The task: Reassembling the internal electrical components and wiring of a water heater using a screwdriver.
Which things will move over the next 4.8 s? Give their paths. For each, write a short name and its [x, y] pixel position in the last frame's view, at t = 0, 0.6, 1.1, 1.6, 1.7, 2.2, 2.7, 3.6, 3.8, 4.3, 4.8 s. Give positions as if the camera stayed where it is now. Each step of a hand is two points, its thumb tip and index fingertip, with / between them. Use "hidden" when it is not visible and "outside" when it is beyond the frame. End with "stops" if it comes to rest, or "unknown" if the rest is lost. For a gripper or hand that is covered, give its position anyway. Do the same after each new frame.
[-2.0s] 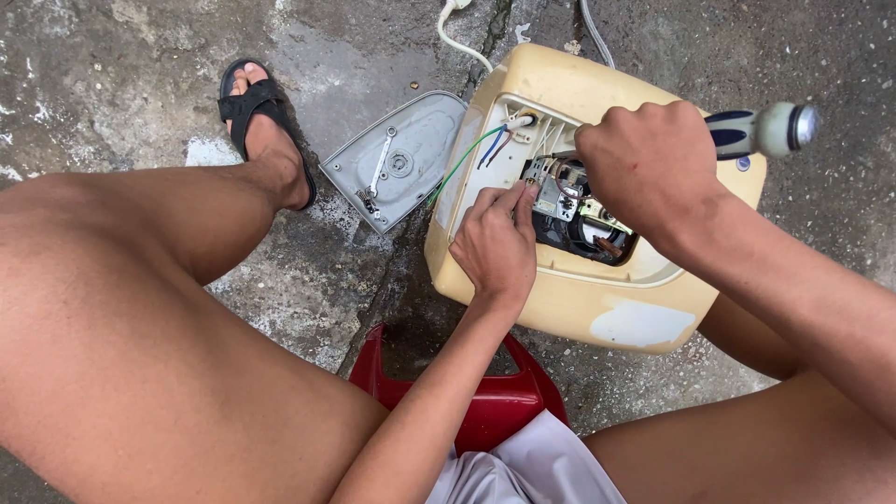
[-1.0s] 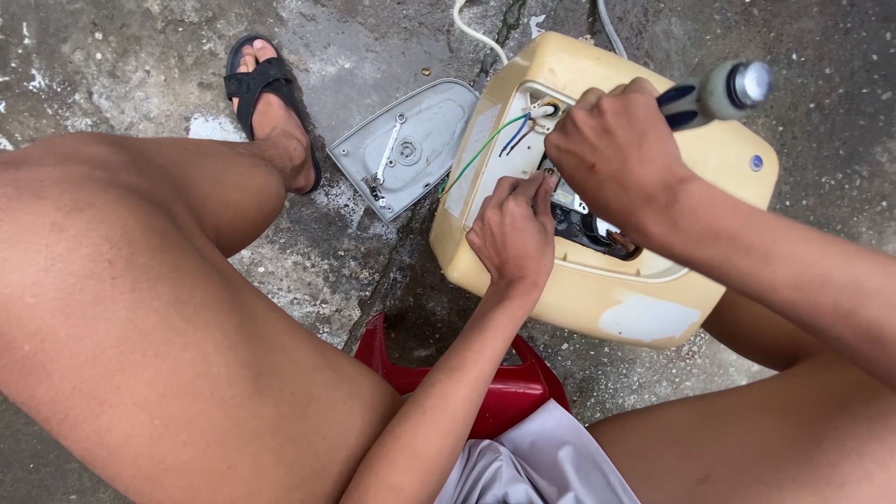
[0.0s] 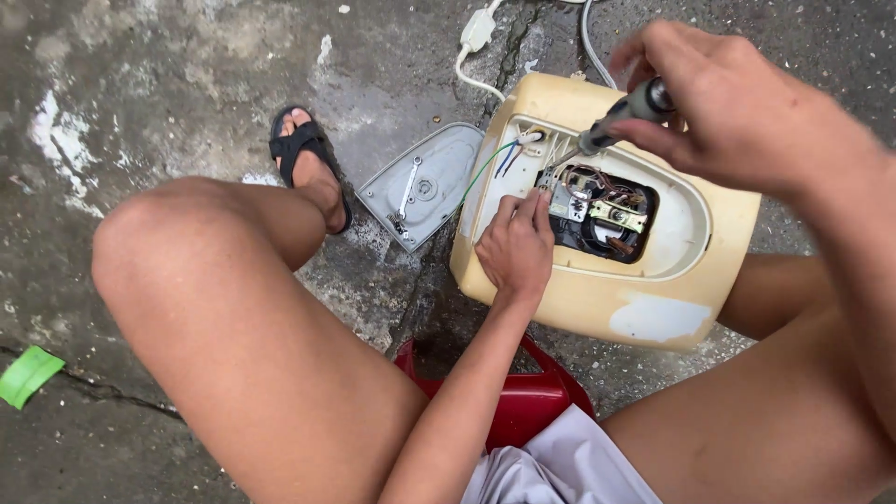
grey and blue screwdriver: [610, 126] [626, 131] [626, 141] [624, 139] [630, 138] [633, 144] [627, 146] [629, 140] [634, 134] [624, 127] [620, 131]
right hand: [619, 131]/[625, 70] [617, 96]/[650, 29] [637, 134]/[630, 60] [612, 126]/[645, 72] [600, 109]/[661, 32] [619, 118]/[646, 34] [607, 139]/[648, 64] [606, 141]/[634, 63] [606, 147]/[630, 54] [604, 152]/[625, 66] [623, 149]/[634, 80]

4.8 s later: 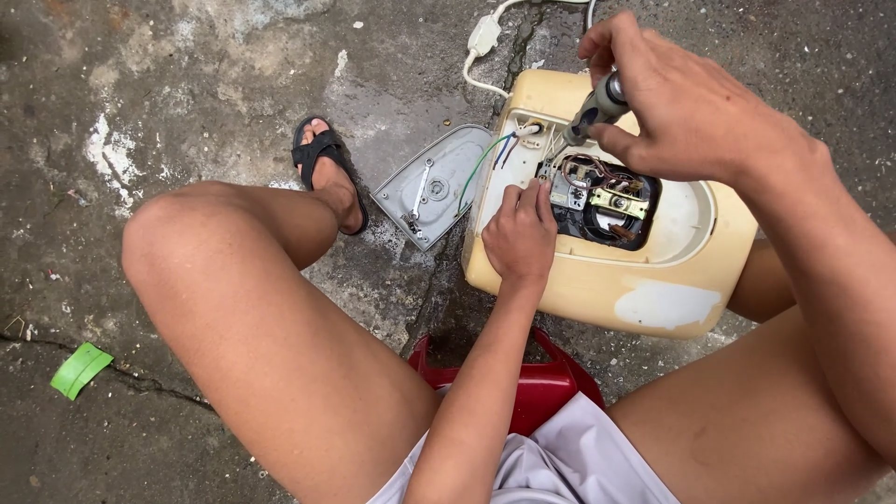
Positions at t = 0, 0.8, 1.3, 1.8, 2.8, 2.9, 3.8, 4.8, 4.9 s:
right hand: [596, 129]/[601, 63] [583, 128]/[588, 45] [585, 107]/[613, 38] [556, 99]/[616, 36] [582, 127]/[580, 50] [564, 127]/[589, 36] [570, 120]/[603, 44] [578, 148]/[582, 72] [567, 129]/[595, 67]

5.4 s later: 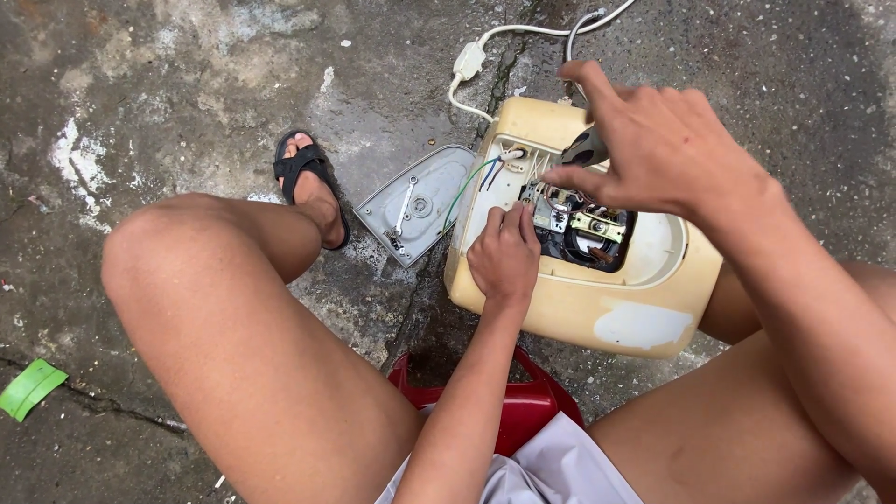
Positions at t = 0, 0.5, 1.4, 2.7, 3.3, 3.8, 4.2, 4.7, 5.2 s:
grey and blue screwdriver: [582, 151] [575, 171] [573, 166] [589, 145] [659, 114] [698, 123] [689, 124] [685, 127] [702, 112]
left hand: [527, 207]/[523, 206] [527, 206]/[523, 206] [528, 207]/[523, 207] [529, 208]/[523, 204] [532, 208]/[520, 203] [332, 205]/[325, 190] [334, 201]/[322, 171] [378, 230]/[379, 235] [390, 221]/[387, 224]
right hand: [550, 172]/[578, 84] [578, 192]/[555, 135] [583, 190]/[565, 135] [558, 154]/[575, 143] [618, 118]/[628, 115] [667, 120]/[675, 120] [688, 114]/[687, 116] [684, 119]/[682, 125] [669, 106]/[673, 108]

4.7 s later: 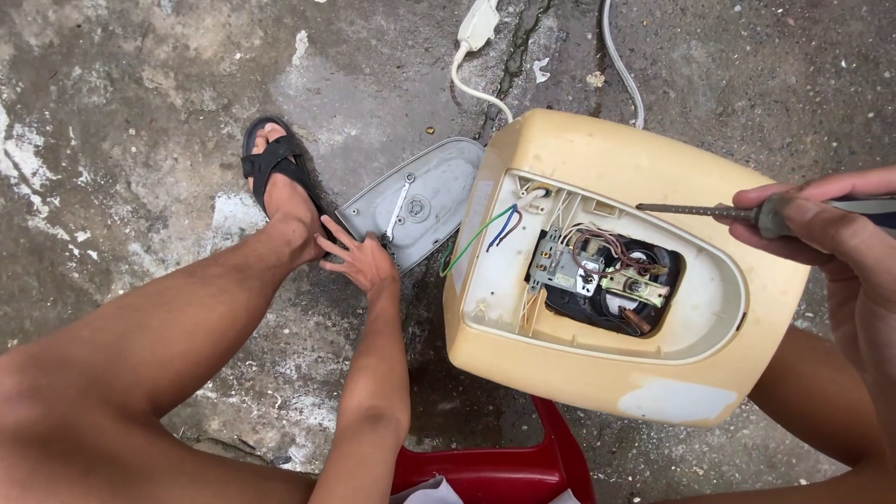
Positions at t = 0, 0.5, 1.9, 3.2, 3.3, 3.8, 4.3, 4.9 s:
grey and blue screwdriver: [791, 216] [848, 242] outside [777, 372] [728, 365] [705, 376] [665, 366] [634, 358]
small metal screw: hidden [379, 247] [637, 398] [608, 364] [595, 356] [582, 364] [571, 358] [562, 357]
left hand: [369, 240]/[370, 244] [381, 242]/[377, 246] [625, 427]/[625, 378] [524, 383]/[534, 317] [525, 381]/[540, 324] [548, 371]/[542, 301] [545, 364]/[542, 297] [545, 361]/[544, 294]
right hand: [792, 204]/[787, 211] [790, 220]/[799, 226] outside [711, 361]/[714, 349] [657, 358]/[664, 339] [635, 370]/[637, 350] [614, 363]/[613, 345] [587, 360]/[585, 341]

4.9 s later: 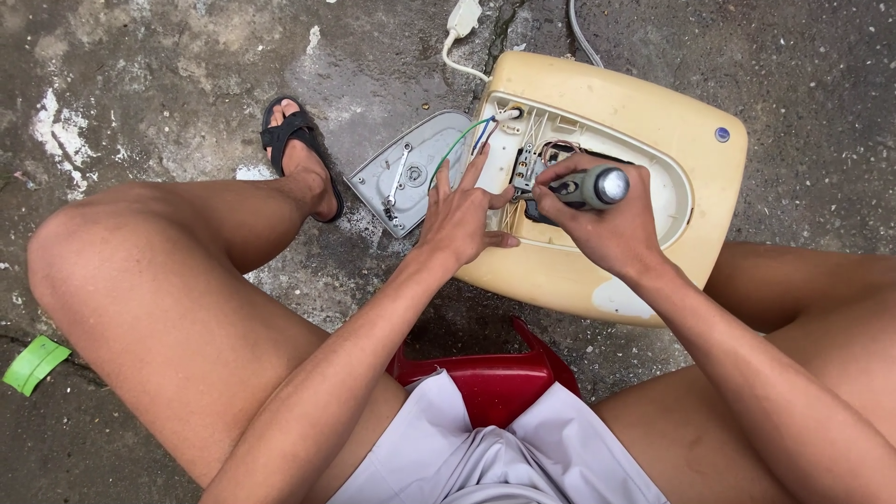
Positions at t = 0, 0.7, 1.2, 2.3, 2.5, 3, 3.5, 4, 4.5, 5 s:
grey and blue screwdriver: [570, 189] [559, 164] [580, 173] [556, 179] [567, 174] [583, 196] [586, 195] [586, 182] [572, 190] [569, 197]
left hand: [515, 246]/[512, 193] [525, 202]/[516, 193] [530, 205]/[521, 193] [536, 205]/[514, 193] [526, 199]/[516, 191] [535, 203]/[517, 198] [531, 204]/[517, 201] [533, 204]/[516, 200] [530, 203]/[516, 199] [532, 211]/[514, 200]
right hand: [535, 196]/[533, 182] [553, 189]/[566, 137] [520, 189]/[626, 168] [517, 188]/[608, 188] [527, 194]/[587, 136] [559, 173]/[582, 126] [549, 204]/[613, 189] [568, 167]/[596, 109] [544, 187]/[600, 173] [551, 216]/[565, 145]

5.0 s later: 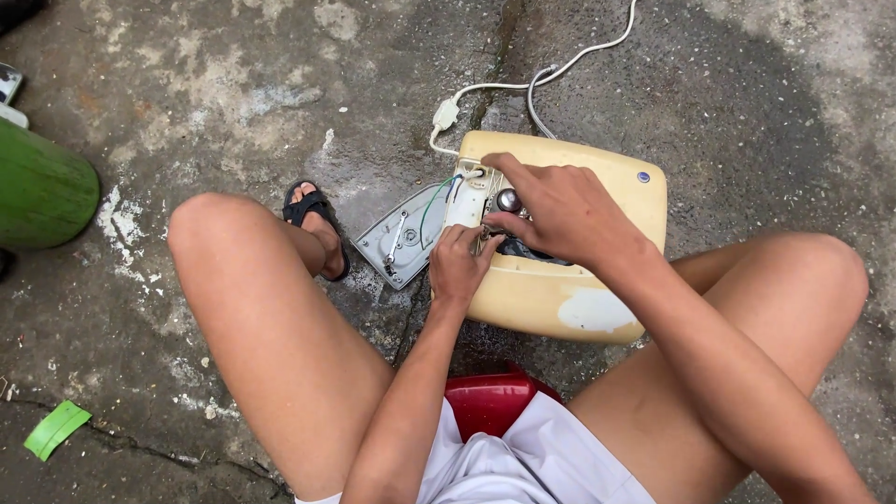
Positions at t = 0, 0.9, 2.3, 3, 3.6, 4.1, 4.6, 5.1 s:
grey and blue screwdriver: [504, 206] [505, 210] [484, 170] [494, 190] [490, 192] [496, 195] [488, 217] [505, 212]
left hand: [498, 240]/[483, 233] [490, 240]/[486, 236] [490, 233]/[484, 227] [488, 235]/[485, 227] [490, 233]/[487, 233] [488, 237]/[487, 239] [477, 242]/[477, 250] [488, 237]/[486, 235]
right hand: [493, 219]/[496, 170] [488, 229]/[505, 184] [487, 160]/[477, 135] [486, 191]/[487, 169] [480, 199]/[481, 177] [485, 208]/[494, 184] [476, 226]/[489, 201] [484, 218]/[533, 221]

